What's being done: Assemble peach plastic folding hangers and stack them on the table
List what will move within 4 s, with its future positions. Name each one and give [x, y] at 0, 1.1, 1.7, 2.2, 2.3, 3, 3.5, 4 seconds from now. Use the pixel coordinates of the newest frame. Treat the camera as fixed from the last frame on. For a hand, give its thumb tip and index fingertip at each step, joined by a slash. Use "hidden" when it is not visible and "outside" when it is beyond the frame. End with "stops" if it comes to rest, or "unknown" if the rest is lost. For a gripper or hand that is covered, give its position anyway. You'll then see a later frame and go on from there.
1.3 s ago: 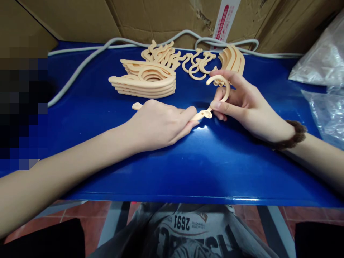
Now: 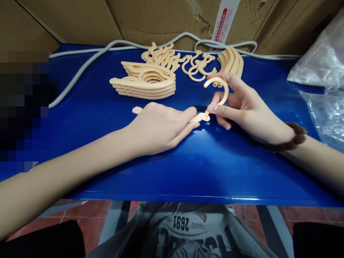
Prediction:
peach plastic hanger arm: [196, 119] [178, 135] [179, 135] [178, 135] [179, 135] [173, 131] [170, 134] [169, 132]
peach plastic hanger hook: [225, 87] [209, 82] [210, 82] [210, 82] [210, 81] [201, 73] [201, 81] [199, 83]
peach plastic hanger arm: [240, 63] [240, 63] [241, 65] [266, 36] [275, 25] hidden hidden [221, 88]
left hand: [196, 123]/[187, 121] [207, 111]/[207, 112] [210, 113]/[208, 113] [209, 114]/[209, 113] [209, 114]/[211, 112] [202, 105]/[209, 109] [202, 110]/[207, 108] [202, 107]/[202, 114]
right hand: [207, 109]/[207, 79] [235, 70]/[252, 64] [239, 72]/[250, 64] unknown

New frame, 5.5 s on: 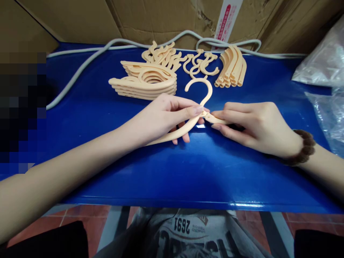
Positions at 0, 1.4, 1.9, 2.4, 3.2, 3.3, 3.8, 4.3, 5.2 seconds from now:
peach plastic hanger arm: [175, 135] [174, 134] [176, 133] [178, 134] [164, 130] [164, 127] [164, 123] [165, 123] [201, 137]
peach plastic hanger hook: [208, 85] [210, 84] [210, 86] [210, 88] [224, 95] [219, 96] [208, 87] [207, 91] [218, 93]
peach plastic hanger arm: [221, 120] [219, 127] [219, 127] [220, 127] [228, 129] [228, 126] [216, 98] [214, 99] [223, 93]
left hand: [206, 109]/[210, 121] [205, 117]/[211, 123] [201, 114]/[207, 125] [200, 116]/[203, 131] [203, 132]/[196, 134] [202, 132]/[193, 131] [203, 124]/[185, 129] [202, 128]/[183, 133] [206, 140]/[199, 136]
right hand: [216, 126]/[207, 121] [212, 131]/[206, 130] [213, 130]/[209, 132] [211, 131]/[210, 135] [211, 135]/[214, 128] [212, 134]/[220, 127] [224, 111]/[220, 102] [218, 118]/[212, 104] [221, 110]/[223, 111]

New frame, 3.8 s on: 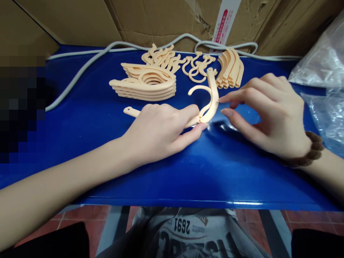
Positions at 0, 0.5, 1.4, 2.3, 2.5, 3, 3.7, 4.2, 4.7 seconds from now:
peach plastic hanger arm: [164, 123] [165, 124] [200, 137] [213, 127] [216, 126] [223, 127] stops
peach plastic hanger hook: [206, 89] [206, 93] [216, 95] [216, 108] [216, 108] [217, 108] [220, 102] [223, 103] [224, 105]
peach plastic hanger arm: [214, 99] [213, 101] [221, 94] [219, 101] [220, 102] [222, 102] [229, 93] [234, 94] [235, 98]
small peach plastic hanger clip: hidden hidden hidden hidden hidden hidden hidden [155, 53] [166, 72]
left hand: [202, 124]/[184, 130] [201, 129]/[183, 133] [205, 140]/[198, 136] [199, 127]/[193, 127] [196, 125]/[193, 124] [197, 126]/[198, 124] [157, 37]/[145, 56] [163, 52]/[151, 61] unknown
right hand: [222, 112]/[218, 103] [216, 119]/[210, 105] [219, 111]/[221, 112] [232, 107]/[224, 110] [233, 106]/[226, 106] [228, 105]/[222, 107] [216, 129]/[211, 128] [217, 131]/[213, 131] [211, 131]/[215, 127]

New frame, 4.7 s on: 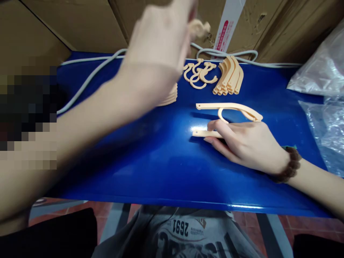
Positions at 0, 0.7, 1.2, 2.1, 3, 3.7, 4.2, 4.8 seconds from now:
peach plastic hanger arm: [219, 134] [219, 132] [221, 133] [224, 128] [223, 130] [221, 132] stops
peach plastic hanger hook: [221, 113] [224, 108] [221, 110] [228, 103] [222, 110] [224, 107] stops
peach plastic hanger arm: [231, 106] [234, 101] [230, 103] [238, 93] [230, 104] [236, 98] stops
small peach plastic hanger clip: [168, 79] [188, 115] [194, 124] [198, 122] [199, 127] [196, 130] [195, 129] [194, 131]
right hand: [208, 136]/[213, 132] [210, 135]/[215, 135] [208, 136]/[214, 131] [211, 132]/[221, 132] [210, 134]/[224, 137] [209, 134]/[220, 132] [210, 133]/[223, 135] [210, 135]/[219, 132]

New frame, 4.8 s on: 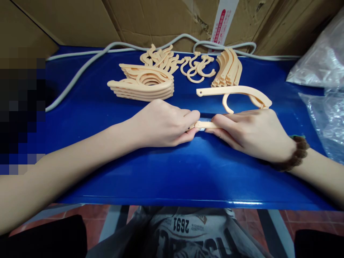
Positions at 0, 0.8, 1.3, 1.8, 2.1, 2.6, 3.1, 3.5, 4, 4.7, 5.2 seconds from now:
peach plastic hanger arm: [220, 125] [221, 124] [220, 125] [222, 118] [224, 119] [222, 132] [217, 145] [209, 145] [205, 149] [206, 149] [207, 147]
peach plastic hanger hook: [225, 100] [228, 100] [224, 101] [219, 95] [220, 94] [220, 105] [214, 103] [216, 96] [215, 97] stops
peach plastic hanger arm: [238, 90] [239, 91] [234, 95] [227, 91] [228, 88] [225, 96] [221, 98] [223, 92] [223, 93] stops
small peach plastic hanger clip: [192, 126] [193, 124] hidden hidden hidden hidden [184, 142] [202, 137] [193, 146] [194, 145] [194, 142]
left hand: [195, 125]/[183, 127] [196, 123]/[184, 127] [195, 126]/[192, 125] [192, 121]/[189, 120] [192, 121]/[188, 120] [194, 130]/[190, 129] [191, 127]/[201, 126] [193, 122]/[196, 124] [198, 123]/[192, 126] [198, 161]/[183, 142] [196, 151]/[185, 141]
right hand: [210, 129]/[219, 127] [211, 127]/[220, 126] [210, 130]/[219, 127] [236, 91]/[237, 96] [239, 85]/[237, 100] [229, 104]/[226, 110] [225, 107]/[223, 112] stops

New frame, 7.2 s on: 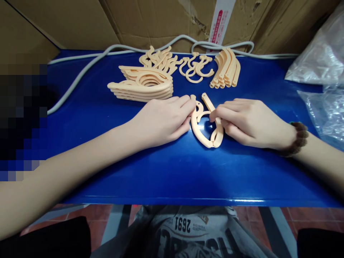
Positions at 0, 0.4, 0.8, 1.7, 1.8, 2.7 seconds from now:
peach plastic hanger arm: [196, 128] [188, 122] [187, 112] [193, 107] stops
peach plastic hanger hook: [204, 113] [201, 117] [196, 115] [194, 115] stops
peach plastic hanger arm: [216, 117] [209, 130] [198, 131] [195, 125] [195, 126] [197, 132]
left hand: [190, 115]/[190, 111] [194, 116]/[185, 113] [191, 114]/[187, 110] [186, 108]/[186, 109] [187, 110]/[185, 109] [183, 106]/[185, 104]
right hand: [220, 122]/[213, 123] [215, 131]/[210, 132] [210, 127]/[208, 118] [212, 119]/[216, 117] [212, 119]/[216, 117] [209, 144]/[224, 131]

